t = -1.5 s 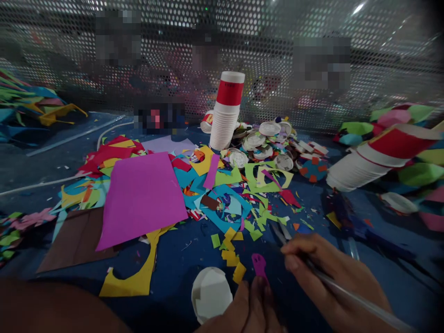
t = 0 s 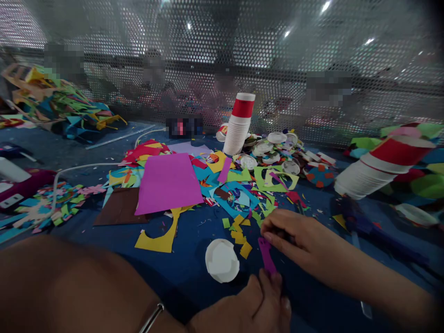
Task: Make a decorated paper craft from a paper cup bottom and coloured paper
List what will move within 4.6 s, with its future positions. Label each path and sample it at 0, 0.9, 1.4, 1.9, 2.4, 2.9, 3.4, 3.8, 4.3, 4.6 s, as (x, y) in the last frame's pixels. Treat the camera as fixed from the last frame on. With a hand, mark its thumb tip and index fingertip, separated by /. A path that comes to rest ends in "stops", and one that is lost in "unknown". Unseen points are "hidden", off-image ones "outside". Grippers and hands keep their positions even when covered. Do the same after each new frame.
purple paper strip: (268, 259) (268, 258) (268, 259) (272, 256) (275, 256) (280, 255) (274, 261) (269, 243) (255, 217) (249, 207)
left hand: (270, 314)/(282, 301) (264, 315)/(282, 302) (271, 317)/(285, 298) (282, 322)/(286, 294) (287, 327)/(283, 291) (291, 325)/(293, 298) (276, 247)/(275, 220) (273, 236)/(268, 210) (259, 207)/(252, 197) (251, 194)/(244, 187)
right hand: (265, 231)/(267, 239) (265, 235)/(268, 244) (263, 232)/(268, 244) (269, 231)/(267, 238) (267, 232)/(270, 241) (271, 236)/(276, 237) (276, 231)/(279, 229) (279, 221)/(276, 216) (293, 210)/(299, 217) (311, 203)/(315, 209)

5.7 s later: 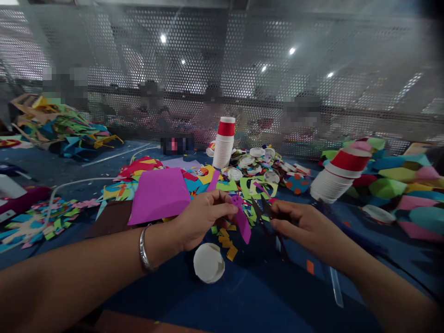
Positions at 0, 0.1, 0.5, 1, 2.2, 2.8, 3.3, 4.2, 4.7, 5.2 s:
purple paper strip: (241, 220) (247, 223) (253, 229) (258, 221) (271, 237) (249, 234) (250, 243) (250, 249) (240, 229) (230, 213)
dark thread snips: (272, 228) (267, 230) (268, 232) (272, 231) hidden (270, 223) (267, 220) (265, 225) (265, 216) (261, 214)
left hand: (242, 209)/(233, 207) (246, 211)/(236, 209) (250, 212)/(236, 208) (250, 209)/(237, 208) (258, 227)/(241, 221) (253, 217)/(238, 211) (253, 238)/(242, 212) (206, 196)/(209, 197) (243, 226)/(239, 200) (229, 214)/(241, 197)
right hand: (270, 220)/(280, 230) (264, 221)/(271, 231) (251, 218)/(256, 228) (258, 205)/(254, 213) (258, 212)/(252, 220) (260, 204)/(268, 225) (248, 220)/(257, 223) (247, 225)/(257, 237) (248, 218)/(256, 228) (256, 210)/(260, 230)

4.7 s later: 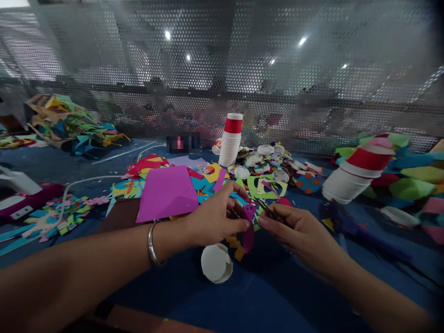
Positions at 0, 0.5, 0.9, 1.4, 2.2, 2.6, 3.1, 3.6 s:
purple paper strip: (248, 229) (238, 213) (244, 221) (245, 230) (244, 235) stops
dark thread snips: (275, 217) (271, 215) (264, 228) (264, 230) (264, 234) (273, 242) (268, 245) (264, 247)
left hand: (252, 227)/(248, 200) (237, 214)/(249, 197) (239, 225)/(258, 207) (242, 235)/(261, 215) (245, 239)/(259, 217) (224, 190)/(227, 185) (218, 200)/(217, 194) (214, 201)/(213, 199)
right hand: (257, 219)/(266, 230) (266, 211)/(270, 231) (257, 227)/(268, 244) (256, 232)/(262, 248) (256, 235)/(275, 252) (259, 244)/(280, 252) (258, 246)/(274, 254) (266, 253)/(279, 264)

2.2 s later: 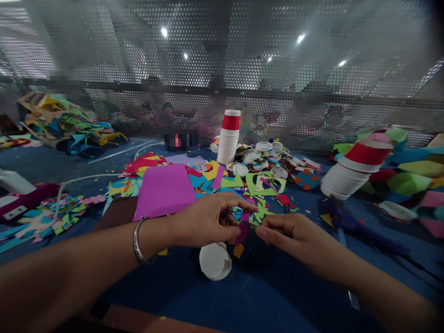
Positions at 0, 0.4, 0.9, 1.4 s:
dark thread snips: (262, 230) (272, 238) (266, 241) (262, 243)
left hand: (243, 235)/(258, 213) (221, 186)/(224, 182) (216, 197)/(215, 191) (212, 198)/(211, 196)
right hand: (254, 231)/(274, 247) (258, 240)/(279, 247) (257, 242)/(273, 250) (265, 249)/(278, 260)

